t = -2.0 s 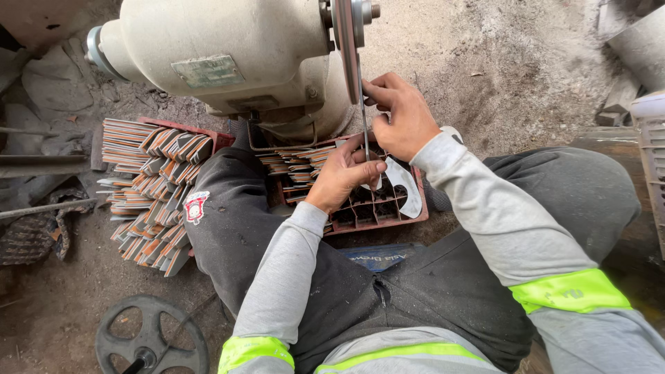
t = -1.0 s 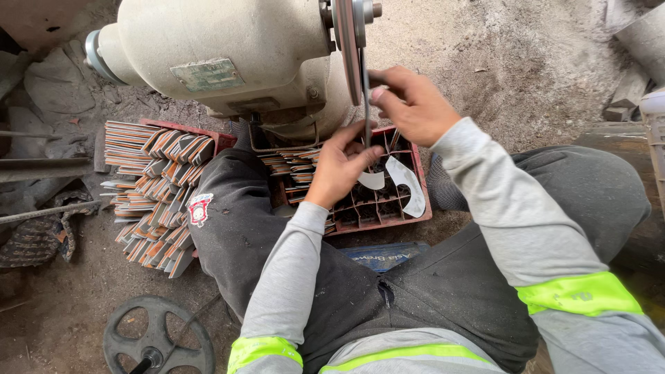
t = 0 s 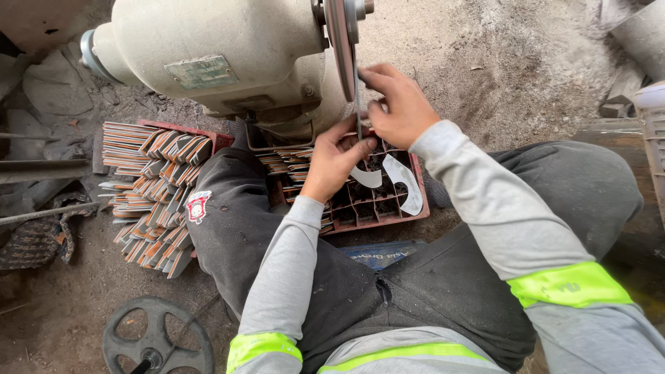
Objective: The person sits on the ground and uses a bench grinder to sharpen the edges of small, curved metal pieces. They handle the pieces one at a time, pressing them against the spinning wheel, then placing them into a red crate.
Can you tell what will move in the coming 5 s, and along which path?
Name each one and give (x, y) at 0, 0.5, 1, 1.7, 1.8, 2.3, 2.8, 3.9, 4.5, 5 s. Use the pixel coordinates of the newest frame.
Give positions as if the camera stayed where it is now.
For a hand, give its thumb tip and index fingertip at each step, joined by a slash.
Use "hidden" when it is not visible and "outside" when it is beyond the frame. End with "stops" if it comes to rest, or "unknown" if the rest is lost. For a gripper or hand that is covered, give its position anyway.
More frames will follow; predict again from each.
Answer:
dark gray curved metal blade: (356, 96) (358, 107) (358, 103) (372, 133) (380, 138) (377, 122) (357, 97) (359, 128) (375, 132) (403, 154)
left hand: (373, 143)/(367, 117) (374, 154)/(367, 124) (373, 147)/(368, 122) (398, 189)/(384, 166) (413, 197)/(388, 181) (381, 168)/(358, 119) (371, 127)/(373, 107) (379, 169)/(372, 133) (366, 173)/(354, 126) (360, 170)/(342, 128)
right hand: (376, 103)/(361, 71) (379, 113)/(359, 78) (380, 111)/(362, 73) (392, 177)/(374, 135) (392, 161)/(381, 134) (395, 104)/(391, 88) (381, 93)/(358, 55) (388, 125)/(367, 95) (395, 109)/(382, 111) (417, 165)/(415, 159)

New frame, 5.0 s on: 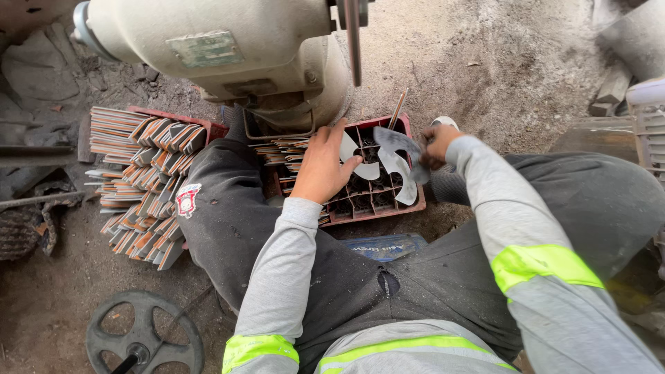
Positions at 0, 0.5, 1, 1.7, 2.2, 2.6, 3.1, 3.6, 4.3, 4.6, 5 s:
dark gray curved metal blade: (403, 145) (412, 172) stops
light gray curved metal blade: (356, 162) (339, 147) (355, 145) (370, 82) (370, 99) (368, 85) (375, 116) (367, 75) (381, 113) (381, 89) (366, 75)
left hand: (359, 161)/(342, 119) (355, 162)/(342, 129) (352, 160)/(337, 124) (376, 131)/(370, 110) (383, 156)/(375, 124) (378, 140)/(372, 115) (382, 171)/(366, 135) (372, 124)/(368, 103) (376, 163)/(350, 126) (379, 148)/(367, 117) (371, 123)/(369, 104)
right hand: (415, 158)/(412, 152) (354, 179)/(357, 157) (384, 153)/(373, 143) (370, 95)/(364, 51) (389, 115)/(365, 72) (383, 99)/(364, 61) (391, 136)/(372, 107) (380, 94)/(363, 40) (384, 118)/(372, 101) (385, 88)/(371, 84) (376, 90)/(361, 46)

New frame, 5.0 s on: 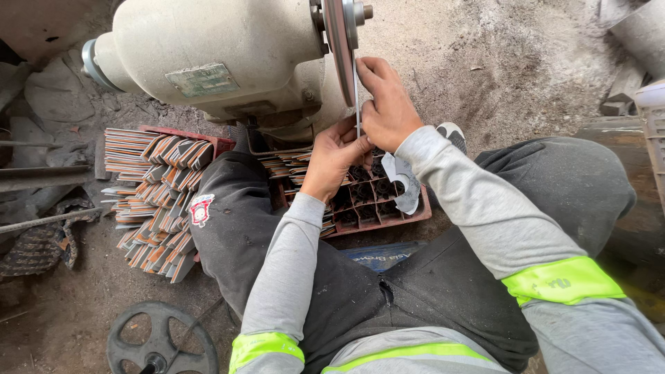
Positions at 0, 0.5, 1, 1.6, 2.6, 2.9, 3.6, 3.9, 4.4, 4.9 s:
light gray curved metal blade: (356, 99) (367, 138) (356, 106) (371, 139) (365, 146) (382, 146) (367, 107) (356, 94) (359, 117) (368, 118)
left hand: (370, 137)/(368, 116) (368, 182)/(344, 151) (372, 146)/(372, 127) (362, 179)/(342, 146) (383, 194)/(368, 164) (415, 210)/(396, 187) (387, 161)/(373, 136) (373, 126)/(370, 120) (375, 160)/(377, 146) (383, 173)/(359, 134)
right hand: (374, 103)/(358, 61) (393, 152)/(365, 135) (372, 111)/(358, 62) (400, 157)/(378, 132) (389, 167)/(358, 131) (398, 158)/(385, 133) (375, 112)/(366, 85) (379, 93)/(355, 55) (380, 126)/(362, 90) (392, 121)/(370, 107)

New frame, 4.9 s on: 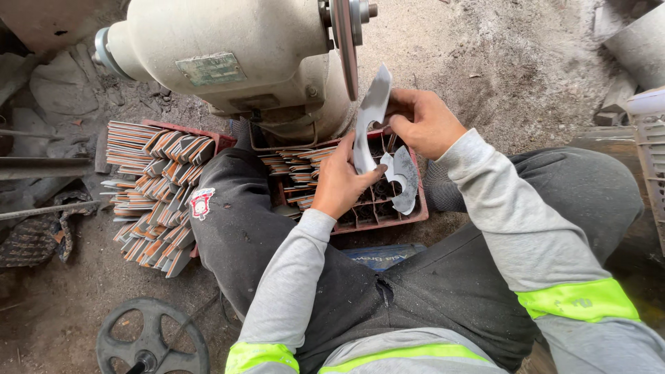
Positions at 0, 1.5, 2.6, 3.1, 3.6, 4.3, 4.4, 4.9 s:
light gray curved metal blade: (369, 116) (363, 119) (367, 134) (362, 103) (383, 139) (364, 89) (358, 83) (361, 120)
left hand: (382, 171)/(359, 133) (378, 170)/(378, 145) (378, 187)/(362, 154) (378, 142)/(379, 125) (352, 171)/(338, 123) (374, 126)/(376, 113) (365, 116)/(371, 110) (372, 167)/(374, 152)
right hand: (393, 119)/(372, 106) (380, 123)/(363, 90) (389, 138)/(373, 125) (379, 107)/(359, 71) (411, 139)/(406, 129) (384, 108)/(367, 68) (379, 101)/(363, 55) (384, 140)/(362, 103)

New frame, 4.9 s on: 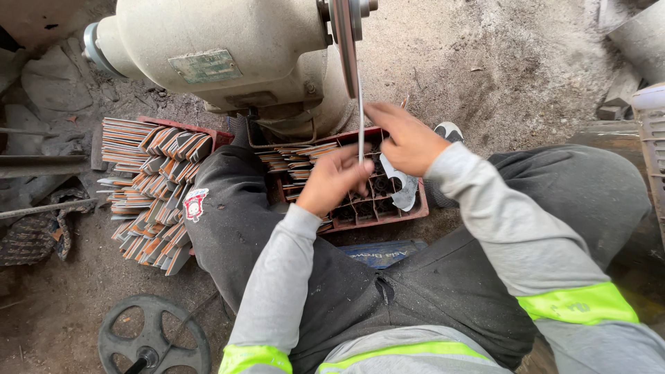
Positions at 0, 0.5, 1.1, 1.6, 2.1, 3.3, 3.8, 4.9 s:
light gray curved metal blade: (361, 116) (378, 130) (382, 139) (396, 121) (364, 110) (383, 136) (393, 146) (393, 165)
left hand: (372, 165)/(373, 149) (373, 180)/(357, 151) (359, 164)/(360, 143) (370, 169)/(359, 131) (374, 163)/(374, 132) (365, 182)/(356, 150) (364, 181)/(357, 148) (354, 153)/(343, 129)
right hand: (384, 137)/(362, 99) (408, 135)/(393, 109) (406, 136)/(401, 102) (408, 106)/(405, 88) (391, 119)/(367, 85) (397, 139)/(378, 102) (434, 123)/(421, 74) (405, 175)/(418, 175)

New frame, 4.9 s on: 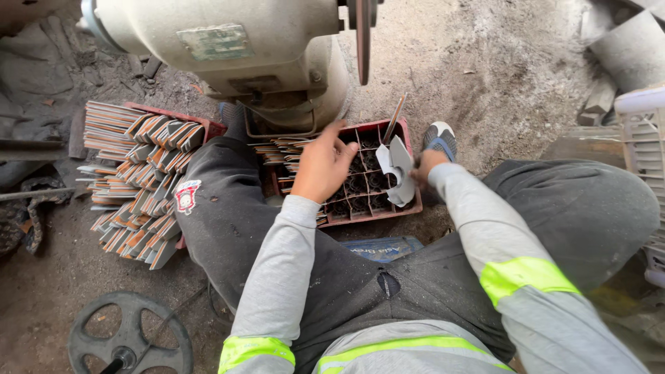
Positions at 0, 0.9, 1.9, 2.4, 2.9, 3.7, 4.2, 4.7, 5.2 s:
stack of curved metal blades: hidden hidden (347, 140) (348, 143) (410, 99) (386, 116) stops
left hand: (355, 146)/(344, 122) (364, 168)/(353, 147) (320, 119)/(329, 109) (336, 127)/(339, 114) (333, 119)/(318, 101) (311, 124)/(309, 114) (313, 186)/(295, 191) (322, 209)/(304, 216) (321, 215)/(312, 224)
right hand: (400, 172)/(412, 172) (399, 180)/(415, 167) (367, 162)/(353, 135) (365, 168)/(354, 135) (414, 95)/(425, 90) (376, 118)/(387, 123) (348, 136)/(365, 134) (325, 216)/(312, 212) (322, 220)/(305, 209)

